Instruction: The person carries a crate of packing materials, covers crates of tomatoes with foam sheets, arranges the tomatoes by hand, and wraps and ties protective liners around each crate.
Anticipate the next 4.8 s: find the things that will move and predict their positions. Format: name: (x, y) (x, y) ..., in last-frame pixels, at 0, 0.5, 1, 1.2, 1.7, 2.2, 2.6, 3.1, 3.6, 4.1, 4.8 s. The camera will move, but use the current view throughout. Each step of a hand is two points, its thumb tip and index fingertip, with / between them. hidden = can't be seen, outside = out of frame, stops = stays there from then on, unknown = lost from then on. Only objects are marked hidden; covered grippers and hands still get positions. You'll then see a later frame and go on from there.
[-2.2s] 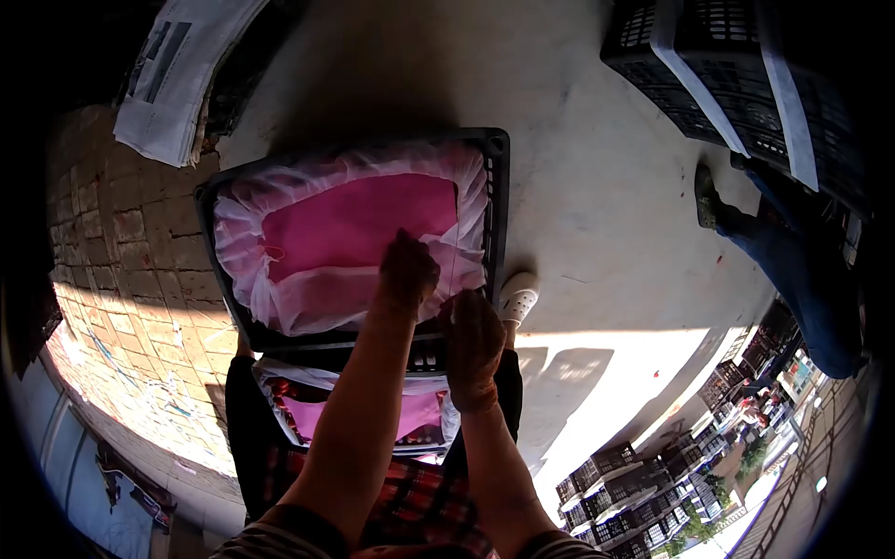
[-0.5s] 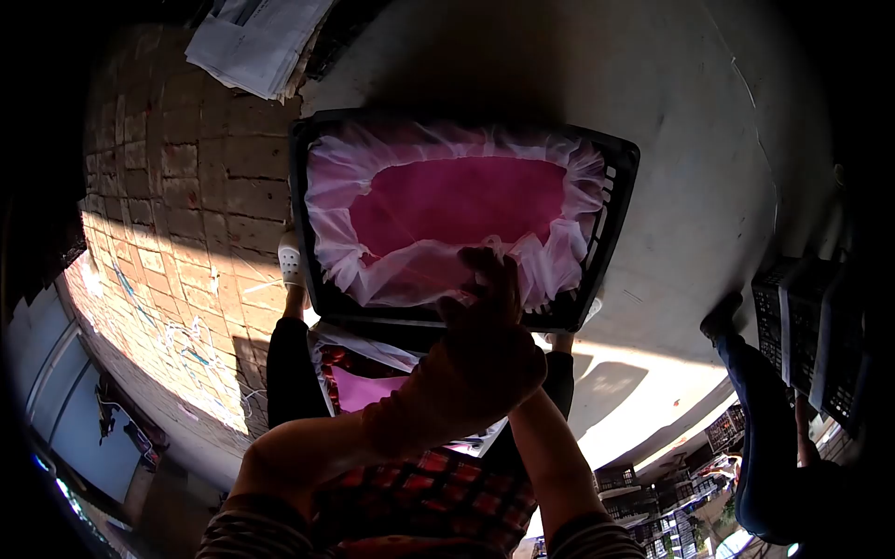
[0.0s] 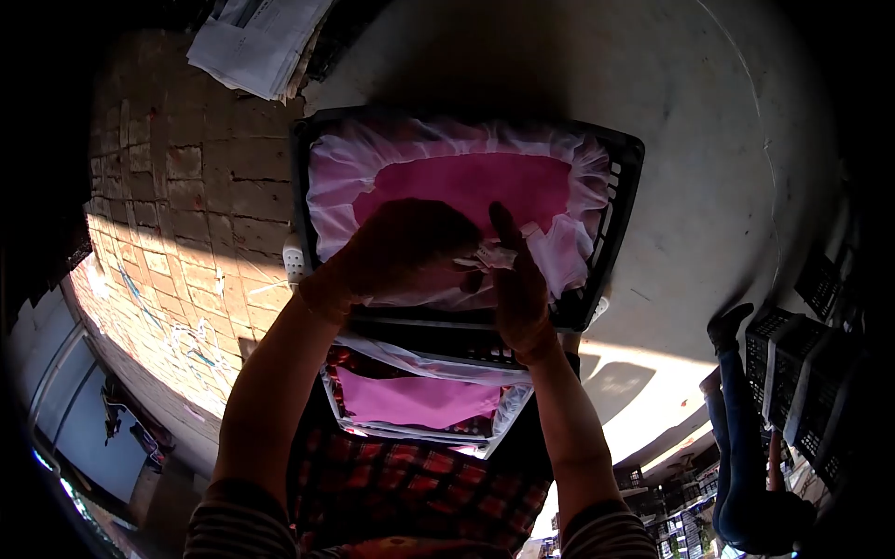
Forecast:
white mesh drawstring liner: (459, 214) (462, 207) (472, 204) (502, 202) (460, 205) (476, 197) (452, 198) (456, 206) stops
left hand: (474, 281)/(489, 235) (467, 311)/(472, 289) (482, 268)/(486, 240) (502, 313)/(508, 291) (505, 262)/(544, 240) (504, 356)/(515, 330) (513, 264)/(553, 229) (426, 192)/(417, 198) (458, 210)/(456, 212) (427, 207)/(434, 206) (387, 207)/(393, 194)
right hand: (481, 271)/(491, 214) (508, 264)/(479, 251) (491, 275)/(486, 235) (515, 257)/(496, 247) (506, 262)/(498, 238) (512, 285)/(499, 264) (505, 251)/(507, 233) (535, 242)/(539, 246) (450, 153)/(447, 129) (442, 219)/(444, 205) (447, 225)/(442, 209)

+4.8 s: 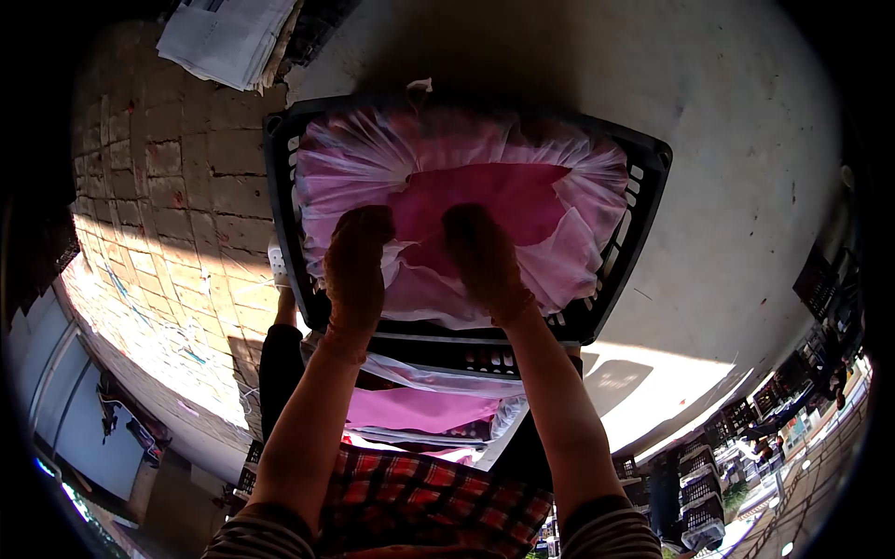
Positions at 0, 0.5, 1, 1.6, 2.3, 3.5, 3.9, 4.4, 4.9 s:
black plastic crate of tomatoes: (461, 221) (461, 221) (461, 221) (461, 221) (476, 201) hidden hidden hidden hidden
white mesh drawstring liner: (459, 217) (457, 217) (451, 213) (459, 215) (476, 199) hidden hidden hidden hidden
left hand: (379, 221)/(386, 205) (440, 241)/(445, 210) (444, 200)/(457, 189) (358, 227)/(338, 195) (302, 202)/(297, 203) unknown
right hand: (450, 239)/(445, 220) (457, 231)/(451, 220) (462, 205)/(467, 198) (542, 272)/(570, 251) (597, 301)/(600, 288) unknown

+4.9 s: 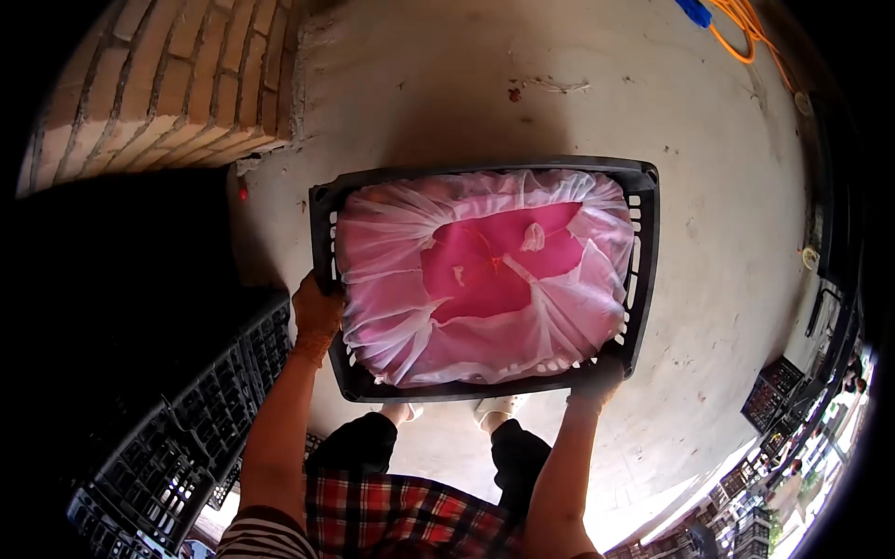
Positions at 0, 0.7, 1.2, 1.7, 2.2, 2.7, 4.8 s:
black plastic crate of tomatoes: (482, 277) (560, 379) outside hidden hidden hidden hidden
white mesh drawstring liner: (482, 275) (581, 401) outside hidden hidden hidden hidden
left hand: (335, 281)/(330, 275) (343, 318)/(328, 301) outside outside outside outside outside
right hand: (609, 349)/(608, 336) (574, 405)/(586, 397) outside outside outside outside outside

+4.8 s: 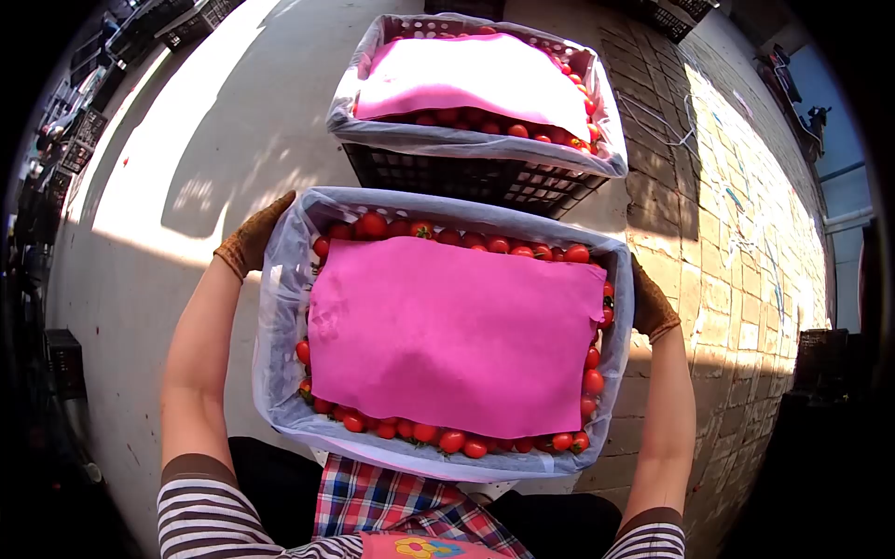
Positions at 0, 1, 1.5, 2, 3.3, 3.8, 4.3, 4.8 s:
white mesh drawstring liner: (447, 335) (434, 340) (434, 329) (405, 340) (423, 320) (412, 317) (417, 313) (521, 331)
left hand: (296, 193)/(324, 211) (260, 393)/(263, 383) (256, 374)/(250, 372) (232, 288)/(232, 294) (247, 325)/(257, 342) (294, 362)/(290, 357) (267, 344)/(260, 364) (413, 443)/(422, 424)
right hand: (631, 258)/(602, 254) (614, 436)/(614, 410) (654, 403)/(640, 390) (464, 425)/(461, 417) (267, 317)/(235, 316) (298, 301)/(281, 331) (309, 277)/(304, 310) (686, 323)/(710, 294)

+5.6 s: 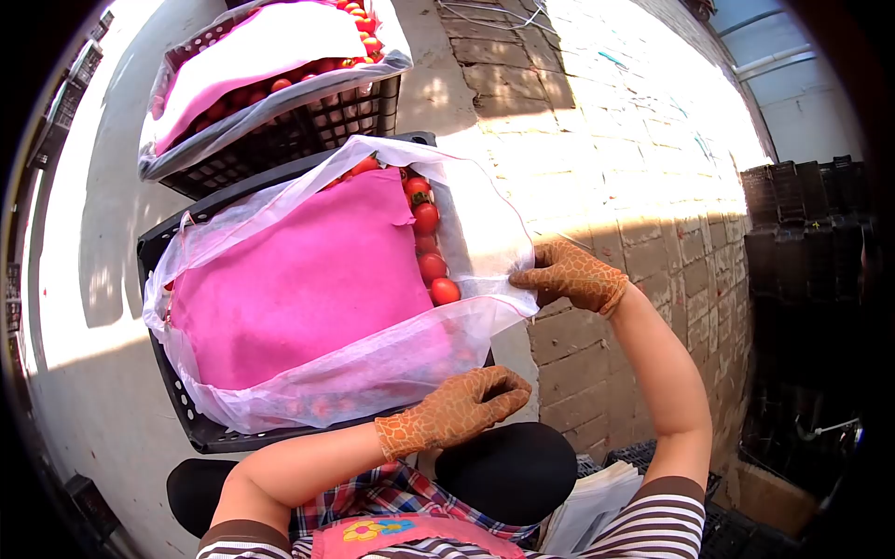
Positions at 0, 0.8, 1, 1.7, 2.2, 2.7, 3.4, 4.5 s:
white mesh drawstring liner: (336, 286) (265, 304) (275, 301) (272, 295) (165, 331) (170, 350) (188, 335) (209, 330)
left hand: (524, 399)/(523, 394) (438, 265)/(451, 293) (432, 270)/(433, 308) (433, 259)/(439, 274) (176, 298)/(140, 284) (145, 294)/(165, 308) (118, 341)/(91, 271) (155, 348)/(152, 331)
right hand: (513, 280)/(511, 282) (440, 317)/(460, 339) (436, 329)/(450, 354) (388, 372)/(407, 377) (365, 350)/(378, 346) (195, 254)/(223, 309) (173, 294)/(174, 251) (214, 331)/(197, 299)

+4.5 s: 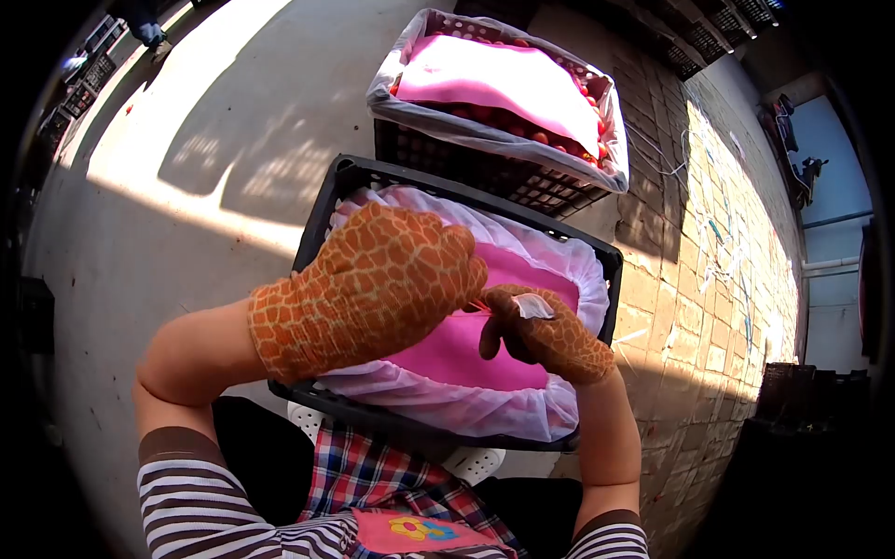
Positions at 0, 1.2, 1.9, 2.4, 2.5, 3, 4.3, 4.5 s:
white mesh drawstring liner: (464, 310) (461, 311) (461, 308) (458, 310) (454, 311) (460, 309) (456, 295) (469, 290)
left hand: (451, 301)/(456, 285) (468, 331)/(437, 318) (430, 283)/(429, 280) (445, 268)/(407, 263) (506, 258)/(458, 281) (425, 313)/(434, 289) (406, 309)/(418, 301) (402, 315)/(413, 290)
right hand: (497, 319)/(481, 282) (558, 318)/(554, 341) (464, 306)/(473, 293) (452, 303)/(448, 298) (447, 318)/(442, 307) (468, 294)/(452, 301) (489, 338)/(487, 325) (498, 342)/(498, 308)

